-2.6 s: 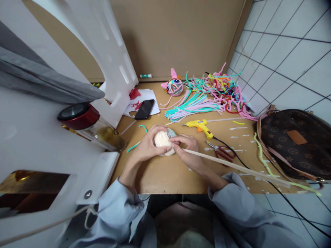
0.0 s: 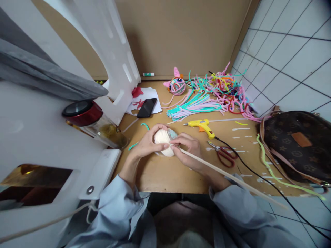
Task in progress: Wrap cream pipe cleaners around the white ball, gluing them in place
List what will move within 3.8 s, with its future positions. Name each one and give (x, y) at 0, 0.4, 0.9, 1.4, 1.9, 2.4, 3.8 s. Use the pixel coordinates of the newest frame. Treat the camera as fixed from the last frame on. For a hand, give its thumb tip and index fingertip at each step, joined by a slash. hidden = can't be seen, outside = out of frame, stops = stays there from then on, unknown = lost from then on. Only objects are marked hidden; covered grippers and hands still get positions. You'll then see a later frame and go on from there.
long cream pipe cleaner: (229, 176) (228, 181) (228, 182) (228, 182) (228, 179) (228, 180) (215, 96)
right hand: (173, 146)/(168, 146) (172, 146)/(169, 146) (172, 145)/(169, 146) (172, 145)/(169, 146) (173, 143)/(171, 144) (174, 143)/(171, 143) (175, 138)/(171, 136)

